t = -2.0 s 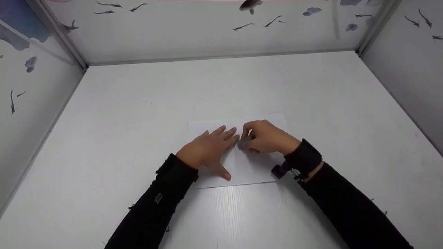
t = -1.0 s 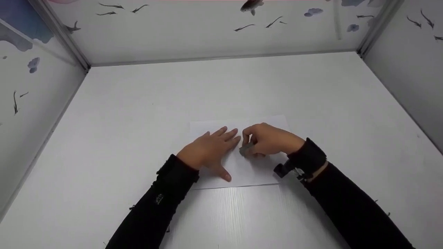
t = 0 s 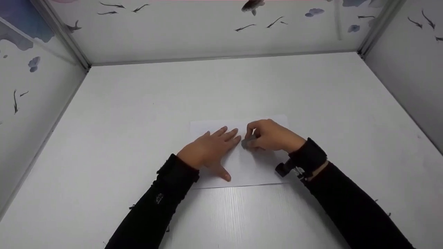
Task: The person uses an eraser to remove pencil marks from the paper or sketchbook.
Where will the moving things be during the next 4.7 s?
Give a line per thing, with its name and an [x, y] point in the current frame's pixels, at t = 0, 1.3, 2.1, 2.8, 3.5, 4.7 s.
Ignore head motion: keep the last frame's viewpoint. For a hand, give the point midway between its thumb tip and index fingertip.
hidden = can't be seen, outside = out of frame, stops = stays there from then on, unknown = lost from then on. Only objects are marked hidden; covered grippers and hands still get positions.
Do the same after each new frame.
small gray eraser: [247, 142] [249, 138] [248, 144] [251, 137] [254, 132] [247, 141]
right hand: [251, 147] [252, 143] [252, 143] [254, 140] [255, 137] [252, 145]

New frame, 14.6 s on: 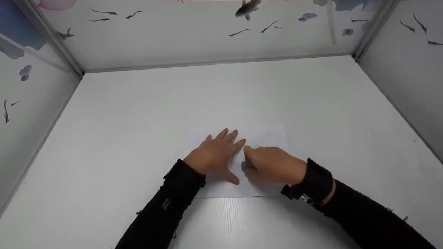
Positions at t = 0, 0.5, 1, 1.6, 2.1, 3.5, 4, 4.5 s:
small gray eraser: hidden [251, 153] [251, 156] [250, 160] [252, 159] [253, 151] [259, 141] [251, 152]

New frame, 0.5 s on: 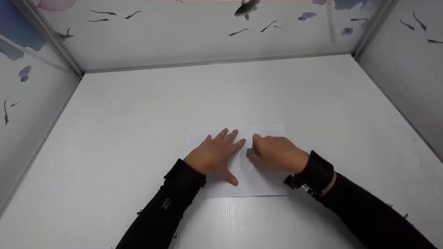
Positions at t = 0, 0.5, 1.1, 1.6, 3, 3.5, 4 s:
small gray eraser: [251, 152] [251, 156] [250, 160] [252, 158] [253, 150] [259, 141] [251, 151]

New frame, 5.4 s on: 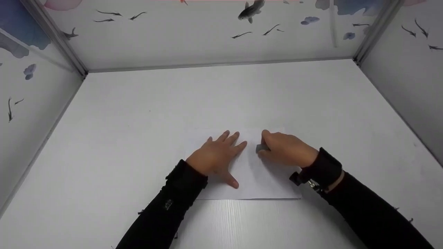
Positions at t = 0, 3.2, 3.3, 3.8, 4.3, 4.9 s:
small gray eraser: [260, 148] hidden [253, 153] [255, 145] [295, 114] hidden
white sheet of paper: [241, 163] [241, 163] [241, 160] [242, 151] stops

